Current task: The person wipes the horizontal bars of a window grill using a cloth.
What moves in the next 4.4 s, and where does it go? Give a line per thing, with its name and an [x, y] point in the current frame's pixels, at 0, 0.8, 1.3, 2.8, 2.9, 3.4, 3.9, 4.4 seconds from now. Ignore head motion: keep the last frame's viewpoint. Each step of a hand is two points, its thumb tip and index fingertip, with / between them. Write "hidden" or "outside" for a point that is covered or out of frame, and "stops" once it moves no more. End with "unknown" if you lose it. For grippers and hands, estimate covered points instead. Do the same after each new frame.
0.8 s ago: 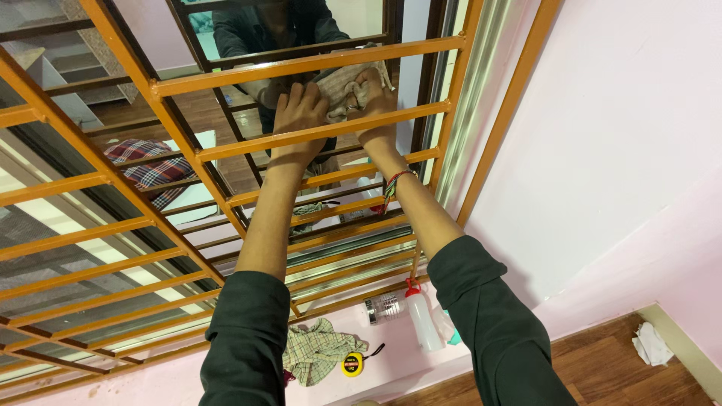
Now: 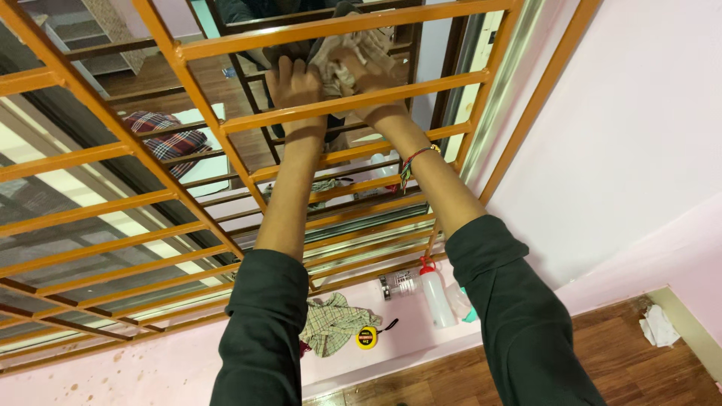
beige checked wiping cloth: [350, 59] [354, 57] [387, 59] [383, 67] [383, 72] [377, 84] [366, 105] [365, 105]
left hand: [316, 81]/[312, 78] [338, 98]/[324, 95] [349, 105]/[350, 91] [346, 102]/[364, 82] [347, 103]/[363, 82] [339, 109]/[350, 93] [355, 131]/[359, 122] [357, 153]/[351, 136]
right hand: [343, 89]/[341, 57] [349, 93]/[335, 59] [384, 82]/[402, 41] [396, 169]/[393, 164] [387, 177]/[384, 171] [377, 121]/[401, 82] [373, 128]/[398, 88] [374, 132]/[399, 91]

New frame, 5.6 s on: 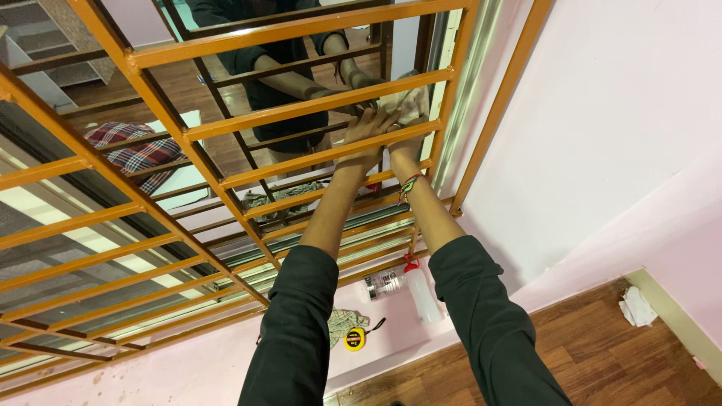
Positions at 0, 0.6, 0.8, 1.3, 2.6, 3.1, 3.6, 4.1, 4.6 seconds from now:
beige checked wiping cloth: [406, 104] [399, 103] [386, 114] [355, 113] [348, 129] [340, 126] [338, 127] [318, 127] [303, 131]
left hand: [389, 133]/[398, 109] [373, 133]/[388, 104] [365, 137]/[374, 120] [358, 140]/[343, 103] [333, 129]/[314, 109] [321, 127]/[310, 113] [322, 131]/[312, 117] [307, 139]/[288, 128] [307, 175]/[289, 159]
right hand: [411, 118]/[410, 116] [386, 126]/[396, 115] [379, 128]/[388, 120] [359, 142]/[358, 110] [352, 144]/[346, 120] [352, 153]/[347, 115] [359, 157]/[347, 118] [318, 139]/[327, 122] [292, 141]/[300, 132]

